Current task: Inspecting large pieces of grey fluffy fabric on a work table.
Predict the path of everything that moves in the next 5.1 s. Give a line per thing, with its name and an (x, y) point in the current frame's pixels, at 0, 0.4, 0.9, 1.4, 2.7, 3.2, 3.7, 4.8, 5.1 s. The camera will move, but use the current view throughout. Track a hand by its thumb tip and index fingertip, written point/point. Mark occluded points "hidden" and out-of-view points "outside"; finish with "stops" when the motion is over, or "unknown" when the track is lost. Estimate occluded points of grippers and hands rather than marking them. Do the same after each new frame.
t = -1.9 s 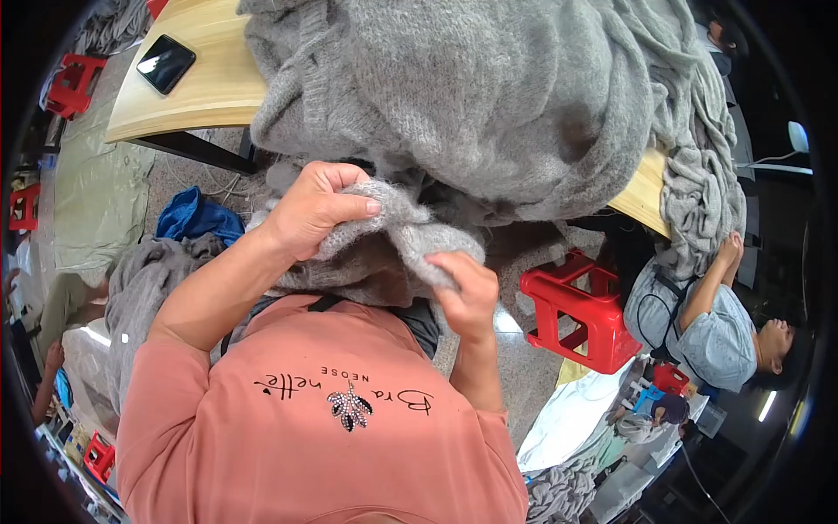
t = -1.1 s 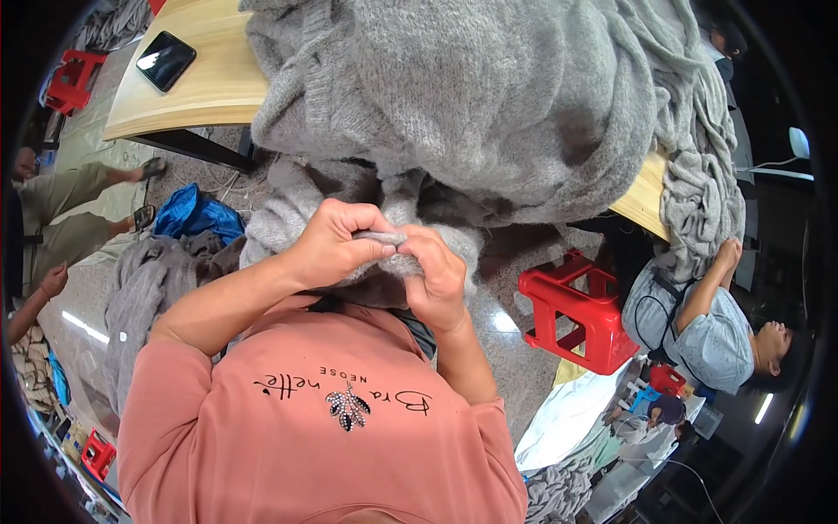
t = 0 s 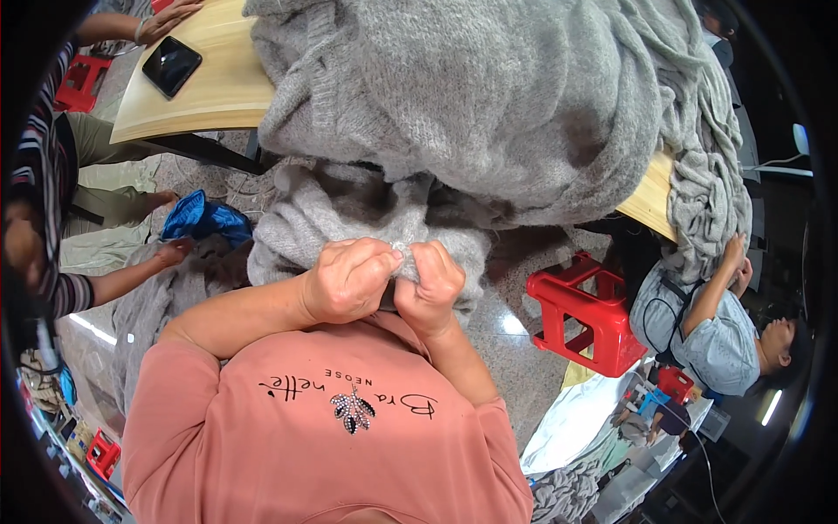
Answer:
grey fluffy cardigan: (373, 225) (374, 226) (372, 232) (372, 239) (359, 244) (225, 298) (95, 480) hidden hidden
grey fluffy cardigan: (478, 94) (478, 94) (478, 94) (478, 94) (478, 94) (478, 94) (478, 94) (561, 75) (538, 70)
left hand: (380, 262)/(397, 256) (388, 271)/(402, 267) (383, 281)/(399, 277) (395, 299)/(400, 293) (354, 213)/(361, 197) (100, 373)/(91, 356) unknown
right hand: (412, 272)/(409, 252) (413, 263)/(414, 250) (407, 288)/(407, 279) (415, 285)/(422, 266) (406, 258)/(403, 229) (397, 261)/(400, 242) (383, 245)/(387, 236) (419, 241)/(446, 227) (505, 192)/(528, 181)

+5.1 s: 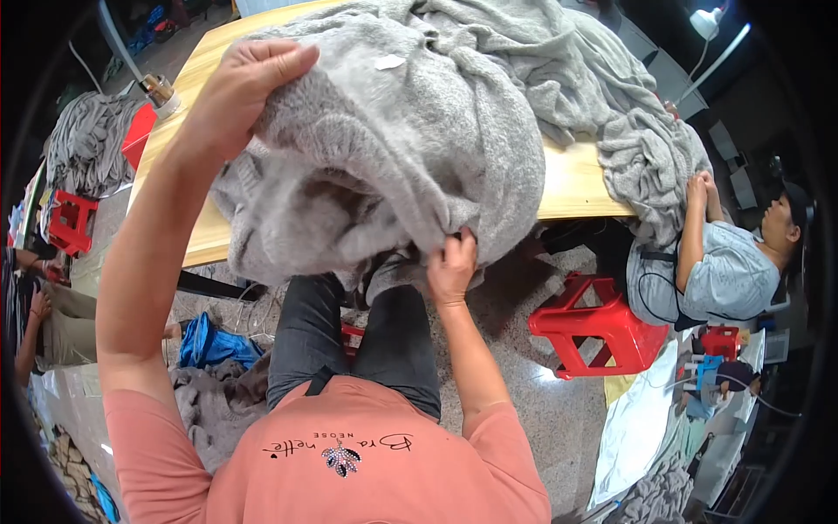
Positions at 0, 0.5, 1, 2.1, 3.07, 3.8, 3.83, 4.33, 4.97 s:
grey fluffy cardigan: (386, 144) (374, 315) (317, 322) (357, 333) (335, 326) (335, 329) stops
left hand: (312, 50)/(320, 72) (162, 485)/(180, 470) (236, 252)/(238, 240) (339, 306)/(330, 282) (345, 334)/(349, 327) (345, 338)/(353, 329) (344, 340)/(353, 330) (344, 344)/(344, 333) (333, 320)/(335, 324)
right hand: (436, 248)/(450, 231) (492, 472)/(475, 468) (417, 296)/(409, 278) (355, 398)/(356, 389) (358, 333)/(355, 329) (362, 329)/(359, 322) (362, 329)/(359, 322) (348, 342)/(350, 335) (349, 335)/(348, 330)

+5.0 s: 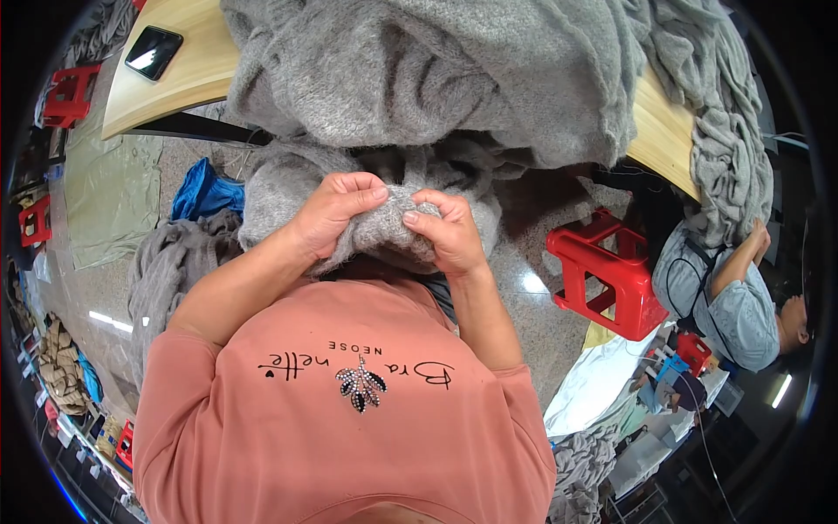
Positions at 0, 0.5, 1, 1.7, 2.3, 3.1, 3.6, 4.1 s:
grey fluffy cardigan: (380, 212) (379, 205) (384, 202) (428, 253) (378, 201) (376, 197) (376, 192) (407, 212)
left hand: (386, 194)/(387, 199) (391, 222)/(398, 218) (392, 206)/(399, 201) (342, 135)/(355, 115) (381, 190)/(388, 193) (355, 197)/(374, 187) (355, 205)/(375, 192) (334, 151)/(333, 146)
right hand: (402, 217)/(400, 211) (399, 208)/(396, 207) (412, 211)/(415, 201) (411, 401)/(412, 385) (396, 219)/(388, 207) (396, 204)/(392, 188) (404, 196)/(395, 181) (497, 245)/(499, 234)

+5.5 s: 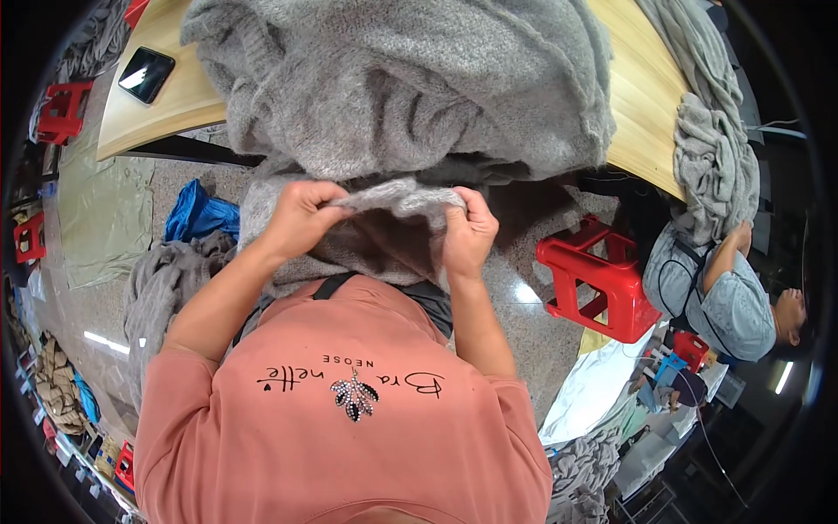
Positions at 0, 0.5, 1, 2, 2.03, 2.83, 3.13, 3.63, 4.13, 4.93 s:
left hand: (344, 212)/(346, 205) (348, 227)/(340, 225) (375, 224)/(379, 215) (386, 224)/(389, 230) (386, 222)/(390, 228) (370, 190)/(379, 198) (384, 198)/(393, 200) (394, 220)/(399, 230) (393, 249)/(395, 236) (375, 242)/(384, 238)
right hand: (447, 200)/(446, 193) (476, 219)/(475, 201) (414, 277)/(408, 267) (409, 248)/(409, 233) (406, 246)/(408, 231) (430, 244)/(417, 226) (425, 269)/(416, 255) (414, 259)/(412, 243) (411, 239)/(409, 231) (403, 247)/(400, 233)

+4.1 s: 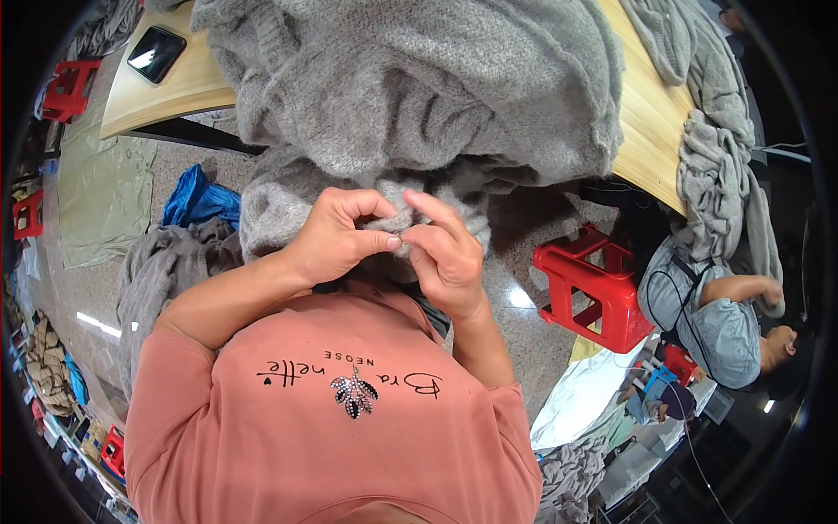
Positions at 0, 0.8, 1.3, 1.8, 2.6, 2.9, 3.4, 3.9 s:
grey fluffy cardigan: (386, 216) (390, 213) (385, 204) (382, 202) (389, 213) (398, 228) (396, 287) (393, 230)
left hand: (395, 246)/(398, 233) (376, 238)/(386, 234) (379, 220)/(383, 218) (387, 231)/(391, 231) (376, 223)/(395, 205) (304, 181)/(318, 175) (243, 76)/(262, 56) (383, 181)/(393, 175)
right hand: (414, 237)/(413, 229) (404, 245)/(402, 230) (408, 236)/(406, 223) (412, 243)/(405, 236) (413, 227)/(414, 210) (478, 243)/(479, 233) (379, 413)/(348, 414) (404, 290)/(412, 264)

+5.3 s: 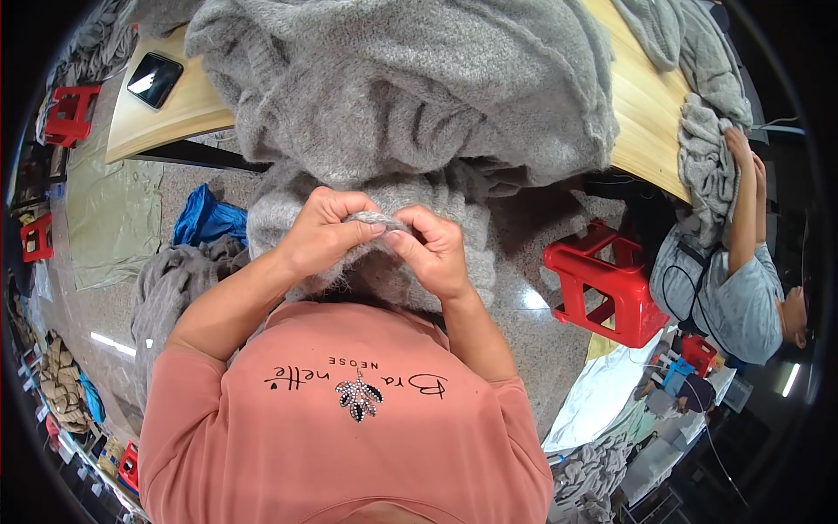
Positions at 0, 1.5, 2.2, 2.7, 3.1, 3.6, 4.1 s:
grey fluffy cardigan: (380, 249) (376, 229) (371, 232) (372, 226) (395, 223) (390, 219) (379, 233)
left hand: (380, 234)/(378, 234) (283, 147)/(292, 138) (383, 223)/(388, 224) (379, 217)/(383, 223) (371, 217)/(374, 218) (371, 216)/(375, 211) (364, 229)/(373, 223)
right hand: (395, 229)/(395, 229) (418, 221)/(419, 208) (398, 246)/(393, 243) (399, 239)/(392, 233) (389, 247)/(386, 231) (401, 220)/(388, 206) (397, 237)/(384, 221)

